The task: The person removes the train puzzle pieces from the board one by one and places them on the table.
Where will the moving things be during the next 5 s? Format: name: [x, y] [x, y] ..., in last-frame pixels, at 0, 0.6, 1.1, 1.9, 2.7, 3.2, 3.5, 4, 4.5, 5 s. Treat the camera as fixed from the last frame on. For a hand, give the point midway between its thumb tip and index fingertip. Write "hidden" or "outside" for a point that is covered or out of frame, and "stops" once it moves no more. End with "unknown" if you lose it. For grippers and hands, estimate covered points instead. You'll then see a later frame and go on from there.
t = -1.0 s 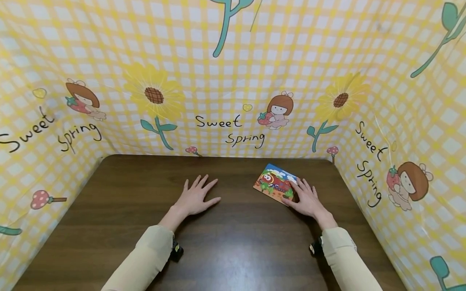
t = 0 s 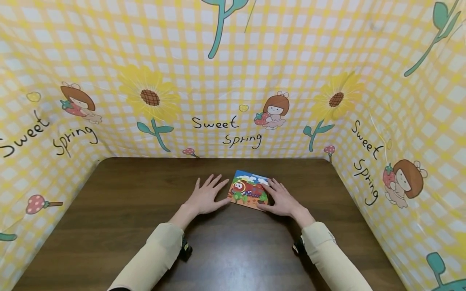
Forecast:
train puzzle board: [251, 190] [235, 191] [225, 193] [218, 195] [213, 195] stops
red and white puzzle piece: [263, 183] [247, 183] [237, 184] [230, 185] [224, 185] stops
blue and white puzzle piece: [254, 179] [237, 180] [226, 182] [220, 183] [214, 183] stops
sky and greenery corner puzzle piece: [244, 177] [227, 179] [216, 182] [208, 183] [203, 183] stops
left hand: [222, 188] [218, 189] [212, 189] [204, 192] [200, 193] [203, 194] [204, 195] unknown

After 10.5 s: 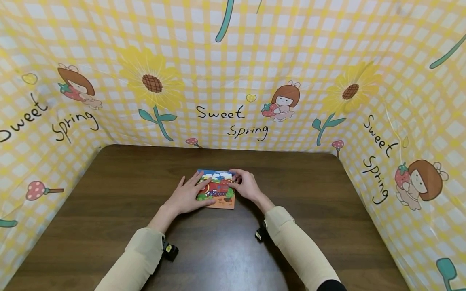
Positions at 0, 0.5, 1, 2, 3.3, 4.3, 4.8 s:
red and white puzzle piece: [226, 177] [226, 179] [226, 178] [247, 173] [277, 177] stops
right hand: [221, 177] [220, 180] [221, 179] [243, 171] [272, 176] [274, 177] [272, 168]

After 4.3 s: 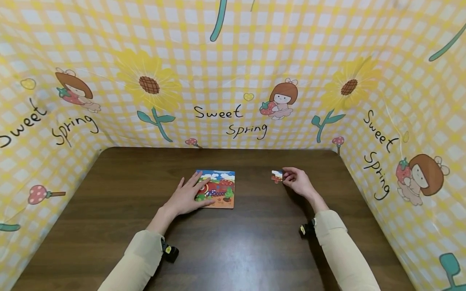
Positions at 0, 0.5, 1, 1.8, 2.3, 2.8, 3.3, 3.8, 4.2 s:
left hand: [205, 188] [202, 187] [194, 185] unknown
right hand: [274, 176] [272, 167] [240, 169] [213, 175] [213, 175] [209, 177] stops

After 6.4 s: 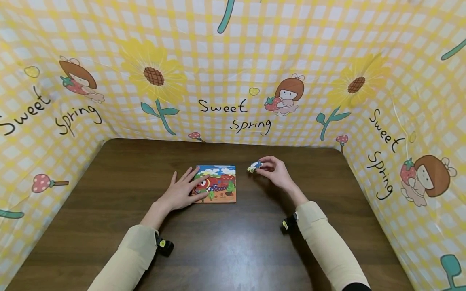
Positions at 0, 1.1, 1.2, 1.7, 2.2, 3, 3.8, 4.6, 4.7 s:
right hand: [250, 166] [259, 171] [259, 171] [258, 171] [253, 164] [212, 167] [204, 170] stops

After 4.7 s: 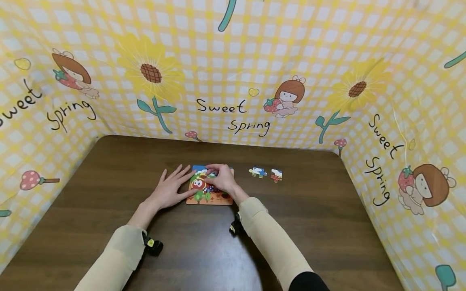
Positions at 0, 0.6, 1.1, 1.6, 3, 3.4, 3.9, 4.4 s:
sky and greenery corner puzzle piece: [202, 173] [201, 173] [201, 173] [202, 171] [237, 166] [244, 169] stops
right hand: [197, 172] [197, 172] [197, 172] [198, 171] [232, 164] [238, 167] stops

